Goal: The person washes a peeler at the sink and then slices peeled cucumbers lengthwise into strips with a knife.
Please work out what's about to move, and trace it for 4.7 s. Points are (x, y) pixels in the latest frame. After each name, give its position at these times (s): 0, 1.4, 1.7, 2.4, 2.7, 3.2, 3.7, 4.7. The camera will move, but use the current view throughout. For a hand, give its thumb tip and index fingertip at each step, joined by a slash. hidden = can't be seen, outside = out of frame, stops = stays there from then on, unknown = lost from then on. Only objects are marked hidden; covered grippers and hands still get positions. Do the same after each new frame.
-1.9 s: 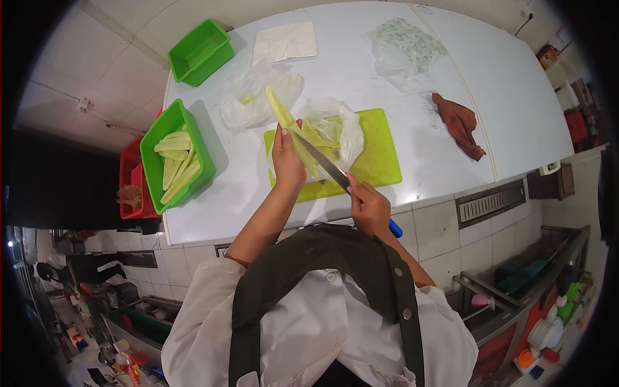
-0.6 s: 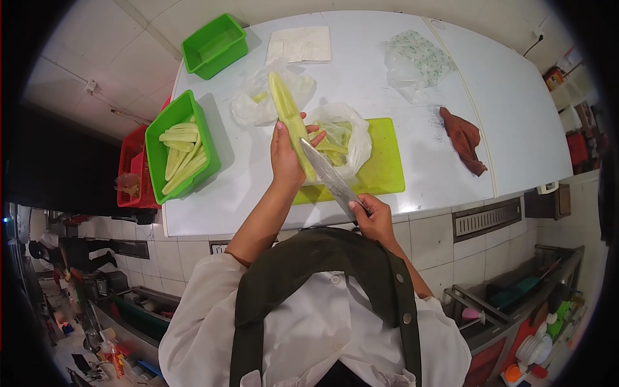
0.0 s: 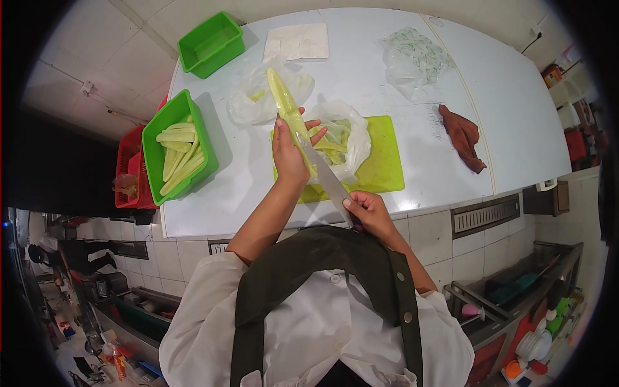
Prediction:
blue-handled knife: (335, 190) (331, 182) (334, 181) (330, 184) (342, 174) (346, 180) (362, 164) (357, 164)
left hand: (278, 119)/(295, 107) (280, 118)/(298, 106) (279, 118)/(300, 106) (282, 123)/(299, 110) (266, 121)/(280, 109) (279, 114)/(283, 100) (286, 117)/(291, 101) (306, 143)/(284, 104)
right hand: (345, 201)/(343, 206) (344, 199)/(343, 199) (349, 201)/(348, 199) (342, 198)/(340, 199) (351, 186)/(348, 192) (360, 187)/(363, 185) (371, 182)/(373, 176) (373, 179)/(372, 170)

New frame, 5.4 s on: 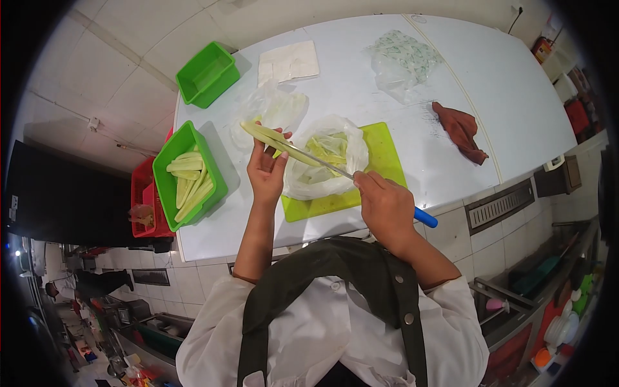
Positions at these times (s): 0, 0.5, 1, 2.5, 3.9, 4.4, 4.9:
blue-handled knife: (350, 176) (358, 178) (345, 177) (370, 171) (284, 91) (288, 86) (296, 88)
peeled cucumber strip: (280, 143) (274, 142) (278, 141) (266, 159) (249, 119) (229, 119) (229, 119)
translucent white plastic bag: (270, 114) (270, 114) (270, 114) (270, 114) (259, 126) stops
left hand: (286, 152)/(259, 123) (275, 148)/(251, 122) (288, 154)/(264, 125) (264, 144)/(269, 136) (260, 129)/(268, 120) (239, 138)/(231, 130) (231, 139)/(213, 117)
right hand: (366, 189)/(360, 178) (371, 188)/(368, 182) (361, 189)/(358, 183) (381, 183)/(383, 180) (272, 99)/(282, 89) (282, 106)/(292, 87) (282, 98)/(302, 87)

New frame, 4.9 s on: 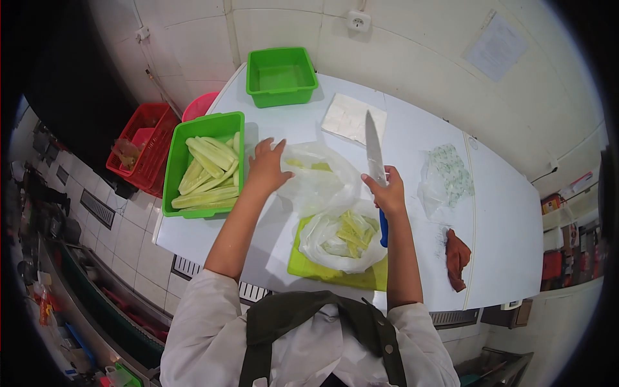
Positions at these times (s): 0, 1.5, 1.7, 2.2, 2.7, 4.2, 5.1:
blue-handled knife: (378, 174) (415, 210) (415, 210) (415, 210) (415, 210) (409, 250) (386, 263)
peeled cucumber strip: (313, 165) (309, 152) (325, 168) (333, 173) stops
peeled cucumber strip: hidden hidden hidden hidden hidden (316, 214) (332, 238)
translucent white plastic bag: (317, 176) (326, 160) (330, 168) (334, 175) stops
left hand: (284, 172)/(282, 139) (275, 141)/(286, 140) (293, 156)/(288, 153) (304, 199)/(311, 147) (216, 147)/(205, 150) (310, 196)/(329, 195) (336, 224)/(344, 205)
right hand: (363, 175)/(379, 173) (380, 150)/(370, 147) (375, 156)/(373, 154) (349, 208)/(340, 161) (388, 188)/(389, 180) (418, 268)/(413, 261) (394, 273)/(397, 260)

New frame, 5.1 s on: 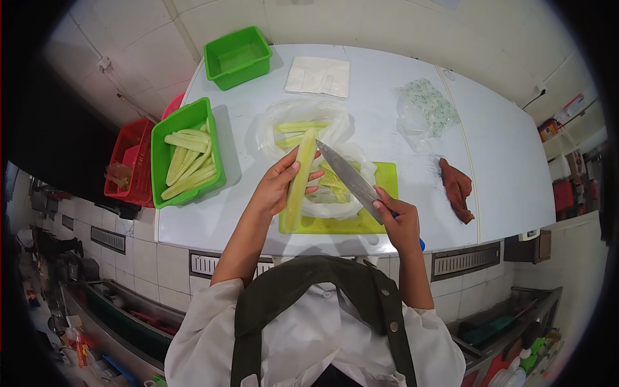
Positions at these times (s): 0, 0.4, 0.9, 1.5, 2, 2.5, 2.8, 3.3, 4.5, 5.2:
blue-handled knife: (367, 194) (367, 198) (366, 197) (369, 192) (362, 197) (356, 201) (354, 207) (350, 203) (350, 215) (346, 221)
peeled cucumber strip: (301, 178) (299, 179) (299, 174) (300, 174) (298, 172) (297, 168) (297, 163) (298, 159) (282, 144) (280, 140)
left hand: (298, 162)/(307, 144) (299, 160)/(306, 142) (297, 156)/(303, 139) (299, 156)/(306, 138) (297, 152)/(302, 135) (295, 147)/(302, 129) (296, 141)/(305, 126) (292, 162)/(309, 155) (270, 137)/(290, 133) (269, 135)/(288, 130)
right hand: (377, 203)/(378, 189) (376, 204)/(376, 190) (375, 203)/(374, 190) (378, 199)/(378, 186) (370, 204)/(369, 191) (366, 209)/(364, 197) (364, 213)/(362, 201) (360, 211)/(358, 199) (361, 223)/(357, 208) (358, 228)/(354, 216)

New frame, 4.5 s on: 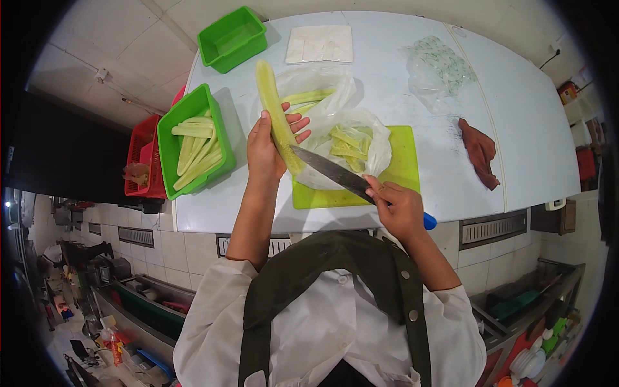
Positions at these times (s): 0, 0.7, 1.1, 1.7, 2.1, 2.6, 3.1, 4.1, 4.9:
blue-handled knife: (360, 186) (357, 192) (353, 188) (375, 178) (358, 171) (363, 179) (365, 181) (384, 206) (371, 208)
peeled cucumber strip: (278, 117) (273, 113) (267, 110) (282, 117) (277, 115) (278, 117) (267, 116) (297, 122) (318, 138)
left hand: (263, 112)/(286, 105) (259, 110)/(282, 101) (252, 112)/(273, 97) (272, 115)/(286, 102) (289, 131)/(283, 109) (290, 132)/(280, 109) (281, 129)/(268, 106) (307, 137)/(305, 119) (327, 148)/(325, 136)
right hand: (374, 194)/(367, 177) (370, 199)/(365, 186) (366, 196)/(363, 181) (385, 193)/(385, 188) (383, 191)/(374, 178) (382, 196)/(370, 181) (385, 199)/(374, 185) (398, 220)/(391, 210) (379, 222)/(376, 209)

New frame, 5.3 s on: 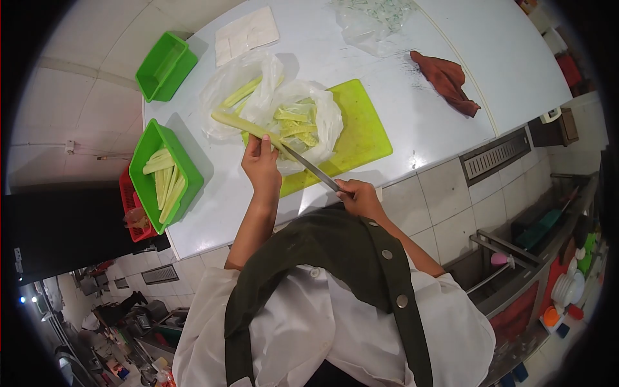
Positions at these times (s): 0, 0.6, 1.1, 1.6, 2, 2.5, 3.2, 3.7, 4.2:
blue-handled knife: (331, 183) (337, 178) (333, 178) (339, 172) (343, 170) (334, 167) (317, 184) (317, 187) (330, 157)
peeled cucumber strip: (252, 129) (243, 131) (240, 128) (244, 131) (233, 133) (230, 131) (221, 129) (223, 124) (230, 119)
left hand: (265, 136)/(261, 125) (249, 136)/(246, 124) (244, 135)/(240, 121) (258, 139)/(252, 123) (248, 141)/(236, 123) (228, 139)/(229, 120) (213, 137)/(228, 121) (214, 128)/(228, 112) (229, 126)/(230, 109)
right hand: (338, 194)/(334, 181) (343, 189)/(341, 175) (344, 188)/(339, 174) (348, 185)/(343, 171) (349, 181)/(346, 169) (349, 178)/(346, 173) (333, 188)/(336, 188) (332, 191)/(331, 199) (345, 167)/(343, 162)

